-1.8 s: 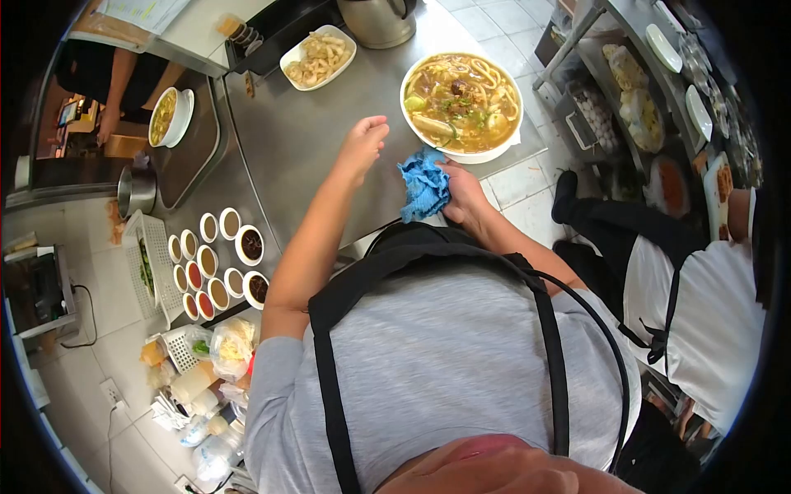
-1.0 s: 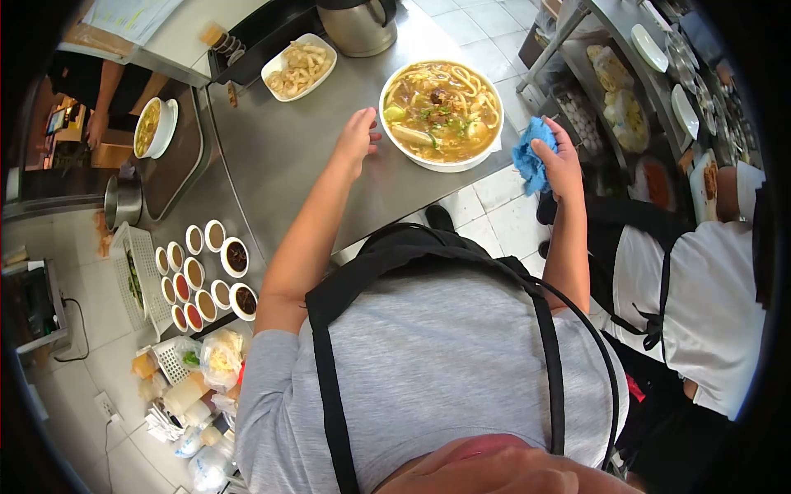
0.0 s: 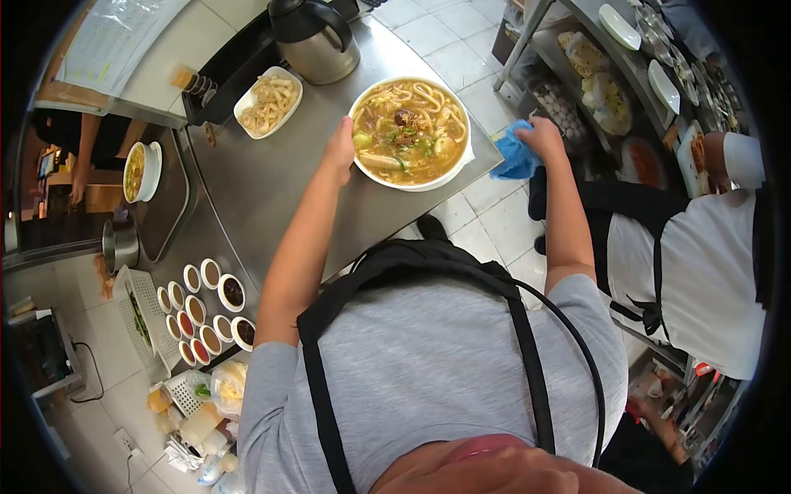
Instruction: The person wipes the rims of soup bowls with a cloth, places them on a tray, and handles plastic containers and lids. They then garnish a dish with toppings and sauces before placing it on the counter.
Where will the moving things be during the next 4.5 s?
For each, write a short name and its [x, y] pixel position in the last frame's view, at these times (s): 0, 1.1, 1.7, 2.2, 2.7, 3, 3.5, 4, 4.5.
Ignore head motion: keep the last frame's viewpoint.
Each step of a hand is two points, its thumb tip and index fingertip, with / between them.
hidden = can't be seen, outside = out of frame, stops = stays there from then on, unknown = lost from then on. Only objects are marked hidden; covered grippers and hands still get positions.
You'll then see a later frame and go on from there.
blue cloth: [514, 153] [472, 139] [470, 135] [447, 112] [430, 172] [437, 174] [440, 174] [439, 152] [412, 194]
large white bowl of noodle soup with underplate: [409, 132] [408, 130] [401, 130] [381, 125] [376, 128] [378, 129] stops
left hand: [346, 118]/[360, 121] [345, 118]/[360, 119] [340, 135]/[354, 131] [334, 155]/[340, 148] [338, 164]/[338, 158] [337, 163]/[340, 157] [343, 161]/[343, 158] [313, 111]/[339, 112] [316, 139]/[338, 135]
right hand: [520, 133]/[528, 128] [470, 125]/[469, 115] [465, 132]/[464, 123] [438, 107]/[435, 98] [411, 177]/[415, 166] [412, 179]/[415, 170] [407, 198]/[406, 189] [440, 146]/[449, 121] [417, 192]/[422, 174]

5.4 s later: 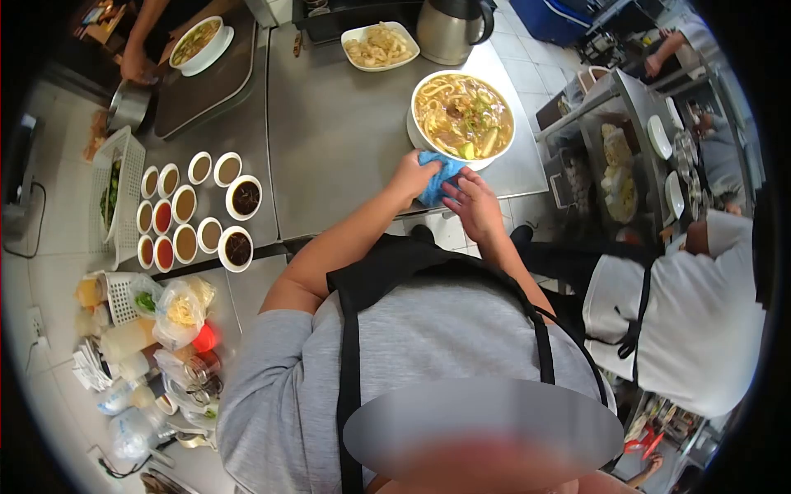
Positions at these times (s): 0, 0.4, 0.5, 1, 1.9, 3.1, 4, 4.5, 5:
blue cloth: [438, 177] [403, 135] [399, 111] [369, 121] [338, 175] [334, 167] [327, 170] [334, 159] [390, 133]
large white bowl of noodle soup with underplate: [462, 117] [461, 119] [460, 119] [448, 116] [329, 101] [268, 92] [247, 103] stops
left hand: [440, 162]/[437, 156] [405, 106]/[402, 104] [406, 92]/[402, 90] [362, 106]/[364, 105] [351, 201]/[337, 191] [330, 184]/[333, 180] [66, 241]/[69, 229] unknown
right hand: [465, 181]/[465, 168] [514, 136]/[506, 132] [511, 128]/[500, 122] [502, 128]/[492, 116] [372, 101]/[373, 91] [296, 105]/[301, 88] [283, 123]/[286, 107] [369, 173]/[353, 162] [425, 138]/[418, 128]

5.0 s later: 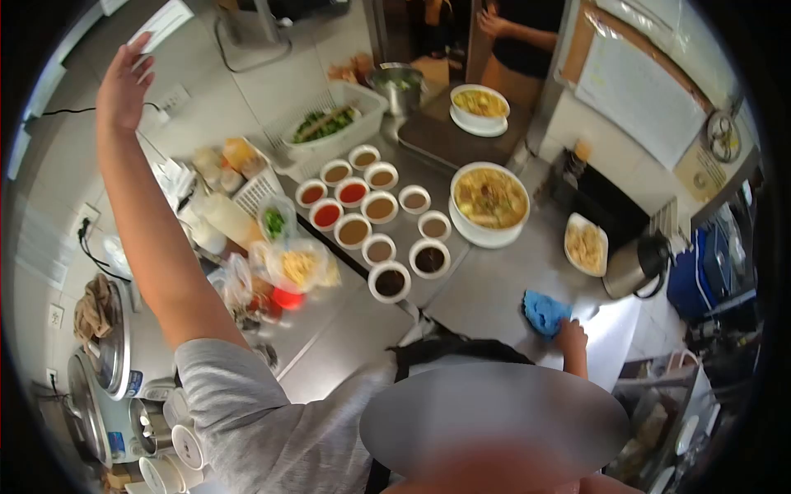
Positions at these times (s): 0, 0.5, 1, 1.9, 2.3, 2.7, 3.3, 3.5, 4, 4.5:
blue cloth: [544, 311] [557, 319] [536, 272] [536, 272] [530, 264] [529, 263] [527, 261] [527, 261] [522, 253] [520, 324]
white paper order ticket: [162, 25] [489, 313] [477, 310] [469, 310] [477, 307] [266, 43] hidden hidden hidden hidden
left hand: [126, 50]/[147, 37] [492, 326]/[492, 325] [485, 332]/[482, 319] [478, 334]/[465, 315] [475, 331]/[476, 313] [239, 55]/[248, 25] unknown
right hand: [560, 335]/[562, 324] [566, 310]/[576, 298] [513, 302]/[508, 294] [488, 321]/[483, 323] [524, 274]/[529, 260] [526, 276]/[532, 260] [526, 276]/[531, 259] [526, 274]/[532, 257] [518, 266]/[523, 249] [525, 334]/[527, 322]

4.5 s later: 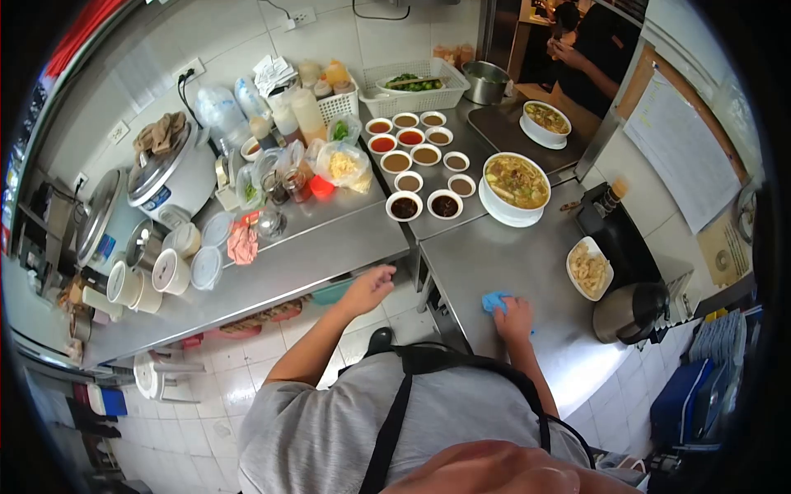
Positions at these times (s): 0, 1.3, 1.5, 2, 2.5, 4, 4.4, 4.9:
blue cloth: [498, 304] [231, 277] [235, 263] [249, 254] stops
white dish of browned fried meat: hidden hidden hidden [513, 340] [513, 340] [558, 350] [552, 300] [541, 262]
left hand: [391, 286]/[392, 270] [205, 311]/[204, 304] [184, 304]/[185, 302] [161, 287]/[162, 291] [151, 286]/[154, 293] [272, 212]/[252, 198] [282, 223]/[266, 208] [284, 237]/[266, 223]
right hand: [496, 309]/[503, 300] [235, 283]/[223, 281] [238, 268]/[226, 262] [247, 286]/[245, 282] [277, 274]/[278, 270] [561, 383]/[559, 376] [550, 337]/[549, 328] [545, 295]/[542, 290]

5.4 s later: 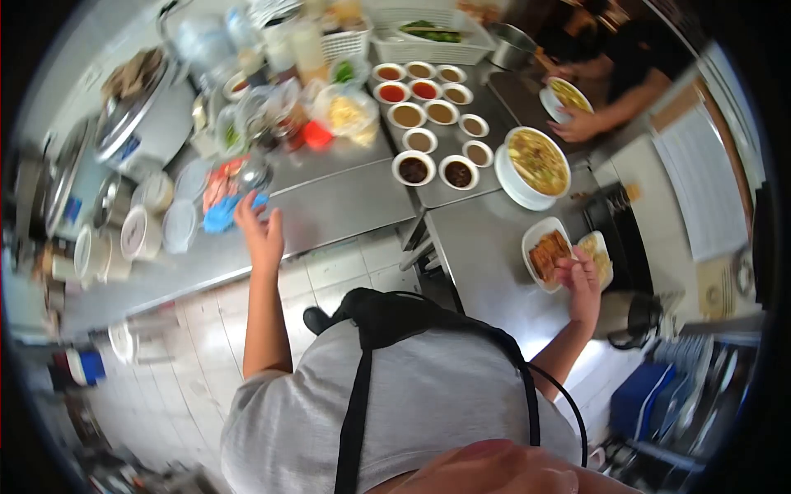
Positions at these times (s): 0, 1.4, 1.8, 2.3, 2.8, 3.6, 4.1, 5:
single lidded paper tub with handwriting: [141, 233] [141, 233] [137, 234] [116, 257] [127, 248] stops
stack of two lidded paper tubs: [99, 253] [99, 253] [98, 254] [89, 260] [83, 258] [80, 259] [76, 263] [87, 248]
left hand: [274, 211]/[252, 192] [155, 332]/[149, 327] [101, 276]/[100, 280] [88, 281]/[89, 277] [83, 291]/[88, 289] [82, 279]/[82, 275] [79, 279]/[79, 273] [91, 266]/[92, 260]
right hand: [574, 263]/[572, 249] [148, 230]/[160, 218] [138, 241]/[147, 219] [117, 265]/[122, 241] [114, 264]/[124, 245] [91, 252]/[92, 248] [86, 245]/[87, 236] [110, 228]/[106, 207]

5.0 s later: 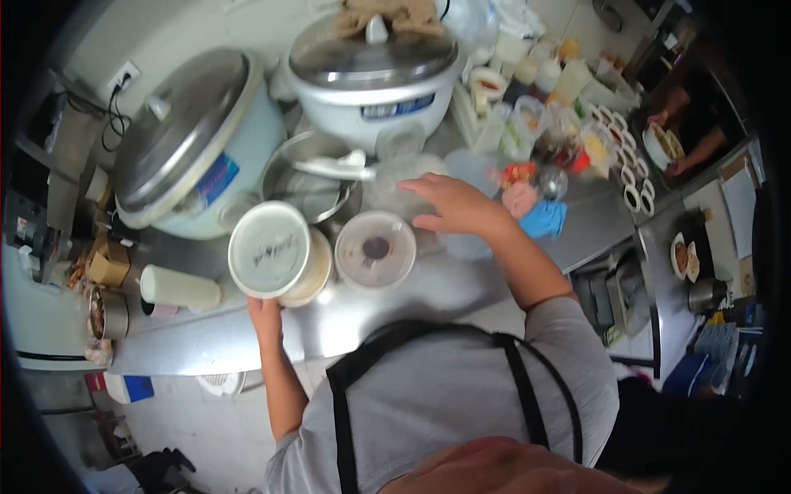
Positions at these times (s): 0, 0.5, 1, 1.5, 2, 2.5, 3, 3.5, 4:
clear plastic bag: hidden hidden hidden hidden [503, 17] [451, 70] [370, 390] [390, 396] [381, 390]
left hand: [272, 286]/[264, 274] [287, 305]/[284, 296] [288, 311]/[288, 307] [350, 368]/[345, 371] [361, 374]/[354, 375] [454, 210]/[403, 185] [346, 415]/[326, 415] [378, 403]/[368, 403] [366, 409]/[363, 411]
right hand: [421, 221]/[405, 185] [476, 206]/[466, 177] [507, 48]/[503, 38] [490, 18]/[492, 4] outside [510, 21]/[506, 21] [392, 261]/[358, 260] [387, 407]/[373, 406] [358, 396]/[343, 385]

